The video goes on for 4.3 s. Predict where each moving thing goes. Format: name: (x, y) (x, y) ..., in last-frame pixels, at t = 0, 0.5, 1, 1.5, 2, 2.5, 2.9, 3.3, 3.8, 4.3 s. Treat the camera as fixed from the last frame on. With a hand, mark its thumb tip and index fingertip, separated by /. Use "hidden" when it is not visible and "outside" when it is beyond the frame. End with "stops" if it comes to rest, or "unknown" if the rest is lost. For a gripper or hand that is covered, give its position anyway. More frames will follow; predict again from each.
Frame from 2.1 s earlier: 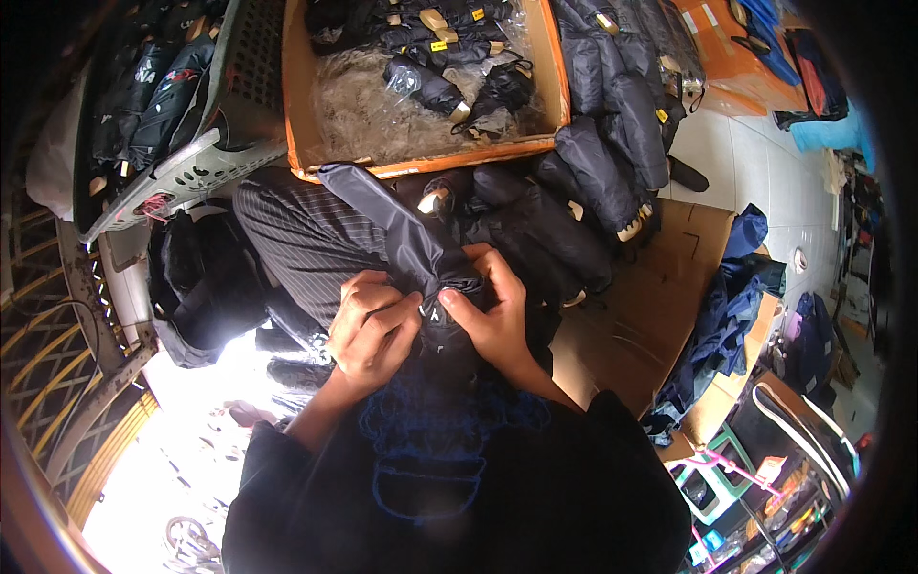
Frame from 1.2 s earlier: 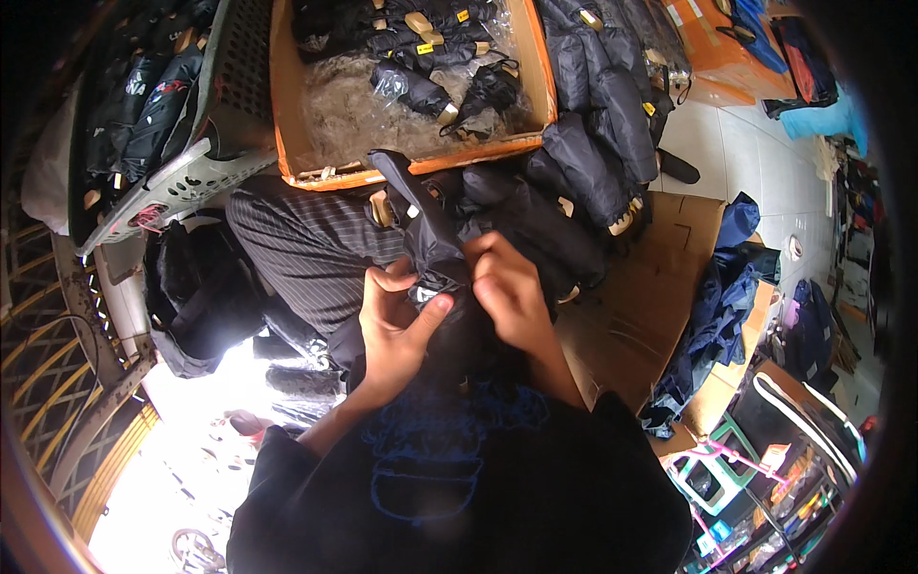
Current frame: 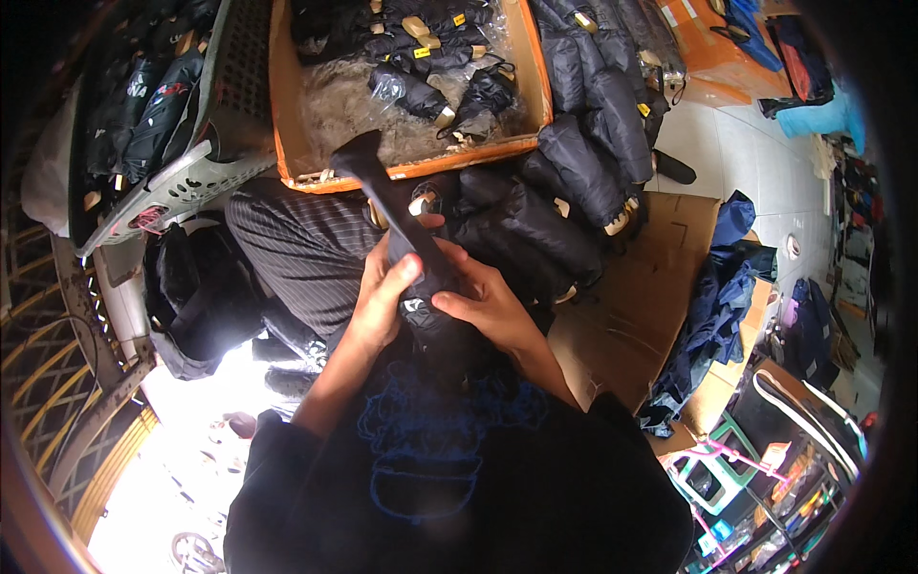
black folded umbrella: (435, 316) (433, 298) (416, 280) (411, 282) (399, 247) (391, 216) (381, 198) (389, 190) (367, 177) (374, 186)
black umbrella sleeve: (399, 218) (405, 234) (390, 230) (386, 249) (382, 199) (380, 191) (367, 166) (379, 168) (352, 151) (367, 176)
left hand: (413, 263)/(430, 224) (434, 282)/(438, 246) (437, 290)/(440, 261) (427, 309)/(442, 284) (427, 261)/(426, 226) (436, 255)/(437, 230) (413, 239)/(431, 177) (451, 263)/(440, 203) (397, 202)/(413, 141) (439, 235)/(435, 190)
right hand: (432, 303)/(422, 251) (423, 316)/(423, 273) (419, 307)/(422, 280) (420, 324)/(417, 299) (409, 292)/(408, 276) (411, 266)/(411, 240) (416, 261)/(399, 247) (428, 236)/(421, 227) (416, 247)/(405, 244) (415, 236)/(413, 210)

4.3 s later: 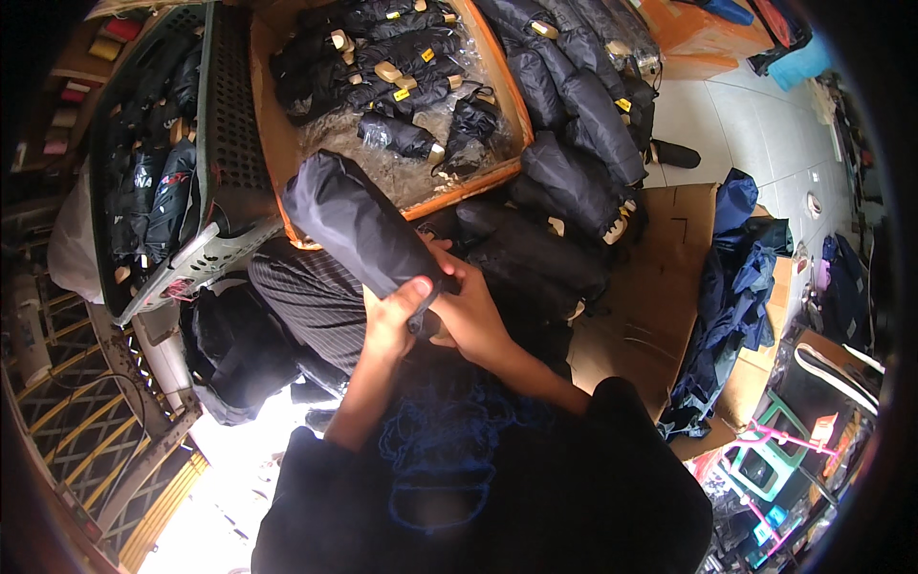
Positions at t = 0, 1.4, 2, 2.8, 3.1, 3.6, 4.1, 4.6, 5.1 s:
black folded umbrella: (369, 240) (564, 216) (539, 207) (552, 211) (552, 211) hidden hidden hidden hidden
black umbrella sleeve: (361, 231) (558, 213) (533, 205) (544, 207) (544, 207) hidden hidden hidden hidden
heap of navy and green umbrella sleeves: (732, 297) (732, 297) (732, 297) (732, 297) (732, 297) (732, 297) (692, 318) (695, 319) (680, 309)
left hand: (425, 282)/(423, 237) (403, 277)/(392, 236) (406, 262)/(394, 236) unknown
right hand: (411, 281)/(409, 255) (613, 253)/(619, 221) (564, 228)/(575, 197) (611, 372)/(631, 349) (740, 373)/(751, 363) (687, 370)/(693, 355) (712, 369)/(709, 374) (692, 394)/(677, 394) (689, 377)/(691, 371)

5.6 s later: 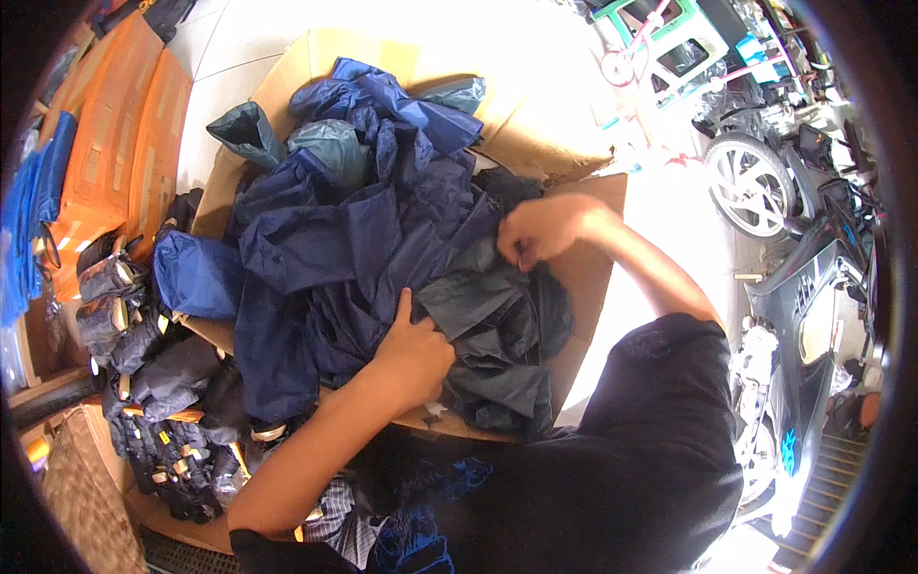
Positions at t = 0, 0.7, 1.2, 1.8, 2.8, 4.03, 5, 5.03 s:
bunch of black umbrella sleeves: hidden hidden hidden (517, 126) (448, 115) (266, 538) (343, 521) (345, 519)
black umbrella sleeve: hidden hidden hidden (597, 205) (575, 213) outside (364, 499) (364, 496)
heap of navy and green umbrella sleeves: (390, 244) (383, 244) (385, 241) (378, 236) (318, 185) stops
left hand: (419, 387)/(425, 365) (420, 389)/(427, 364) (423, 377)/(430, 356) (428, 368)/(439, 342) (340, 258)/(277, 181) (281, 542)/(262, 533) (355, 544)/(354, 540) (358, 540)/(360, 536)
right hand: (523, 258)/(522, 254) (506, 190)/(506, 185) (499, 196)/(504, 169) (543, 131)/(549, 110) (540, 44)/(507, 35) outside (314, 514)/(317, 505) (313, 511)/(315, 501)

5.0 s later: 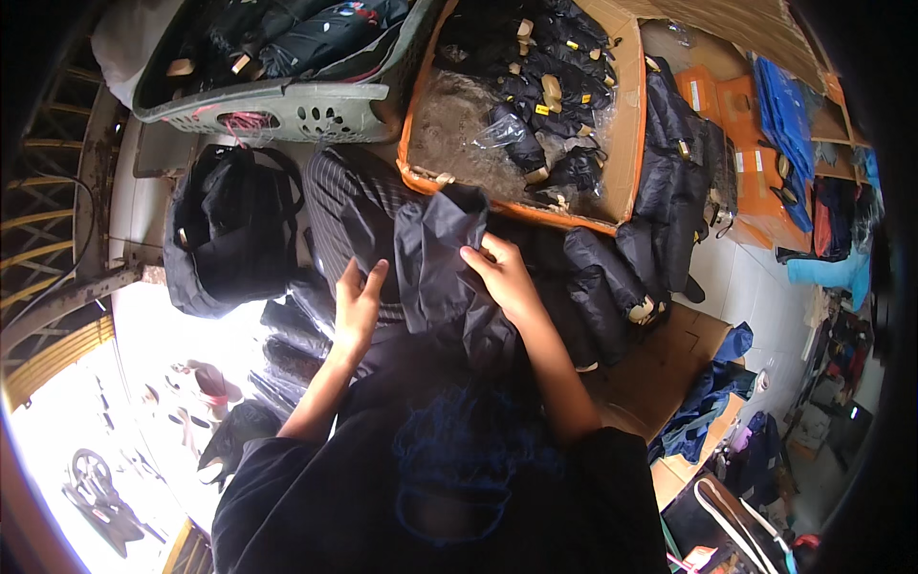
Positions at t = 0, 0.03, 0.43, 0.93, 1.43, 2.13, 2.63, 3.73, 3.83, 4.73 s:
bunch of black umbrella sleeves: (427, 265) (422, 265) (420, 262) (366, 253) (386, 264) (371, 262) (430, 262) (516, 330) stops
black umbrella sleeve: (488, 330) (486, 329) (487, 329) (513, 304) (511, 306) hidden hidden hidden hidden hidden
heap of navy and green umbrella sleeves: (706, 399) (706, 399) (706, 399) (706, 399) (706, 399) (706, 399) (706, 399) (629, 394) stops
left hand: (381, 263)/(372, 254) (379, 265)/(367, 259) (362, 271)/(332, 248) (321, 250)/(316, 246) (375, 265)/(331, 230) (348, 259)/(289, 229) (480, 234)/(487, 216) (605, 426)/(605, 417) (622, 433)/(623, 418) (590, 439)/(607, 436)
right hand: (467, 245)/(471, 251) (467, 242)/(472, 247) (478, 237)/(479, 239) (547, 209)/(534, 208) (540, 219)/(525, 214) (458, 235)/(467, 212) (576, 307)/(586, 290) (607, 432)/(602, 423) (583, 415)/(580, 406) (626, 413)/(635, 409)

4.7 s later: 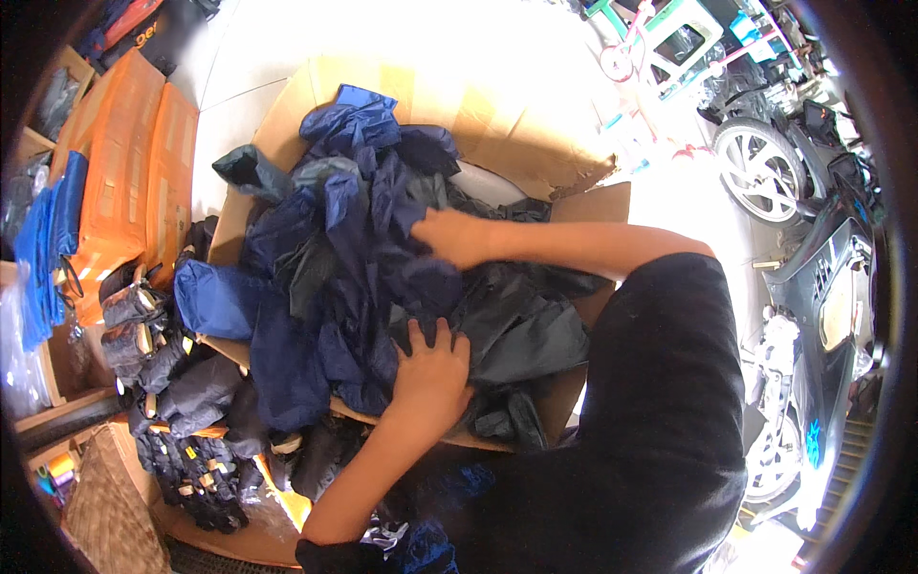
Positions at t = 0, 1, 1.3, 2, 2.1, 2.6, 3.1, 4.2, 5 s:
heap of navy and green umbrella sleeves: (402, 273) (392, 284) (410, 285) (401, 282) (404, 289) (398, 290) (411, 297) (415, 290) (400, 276)
left hand: (460, 385)/(456, 337) (424, 346)/(410, 321) (412, 262)/(399, 237) (420, 302)/(432, 268) (412, 255)/(410, 220) (414, 314)/(415, 299) (427, 284)/(426, 264) (469, 367)/(468, 309) (465, 338)/(452, 280)
right hand: (428, 264)/(420, 239) (424, 286)/(412, 270) (424, 320)/(423, 317) (421, 270)/(394, 256) (429, 283)/(420, 275) (345, 182)/(299, 158) (477, 274)/(473, 269) (391, 207)/(384, 179) (373, 143)/(373, 121)

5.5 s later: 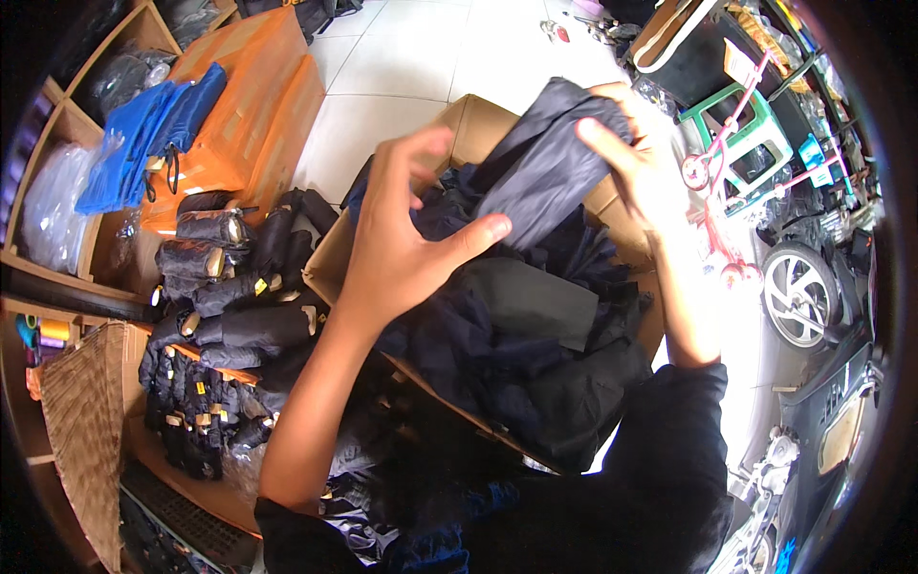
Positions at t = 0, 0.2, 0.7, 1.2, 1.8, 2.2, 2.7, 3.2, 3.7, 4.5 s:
black umbrella sleeve: (548, 161) (435, 190) (489, 320) (490, 338) (499, 204) (196, 519) (352, 570) (363, 571) (370, 559) outside
black umbrella sleeve: hidden hidden hidden hidden (589, 96) (466, 72) (309, 514) (354, 509) (345, 547) (328, 548)
heap of navy and green umbrella sleeves: (509, 323) (509, 323) (509, 295) (501, 300) (513, 337) stops
left hand: (481, 198)/(457, 153) (447, 209)/(429, 172) (462, 343)/(454, 326) (465, 354)/(454, 341) (496, 253)/(475, 208) (146, 517)/(137, 488) (353, 568)/outside outside (383, 573)/(377, 568) outside
right hand: (582, 128)/(584, 103) (475, 129)/(442, 116) (491, 296)/(474, 296) (496, 211)/(488, 200) (609, 76)/(608, 60) (493, 22)/outside (310, 514)/(303, 518) (338, 512)/(336, 516) (342, 539)/(339, 547) (322, 537)/(320, 542)

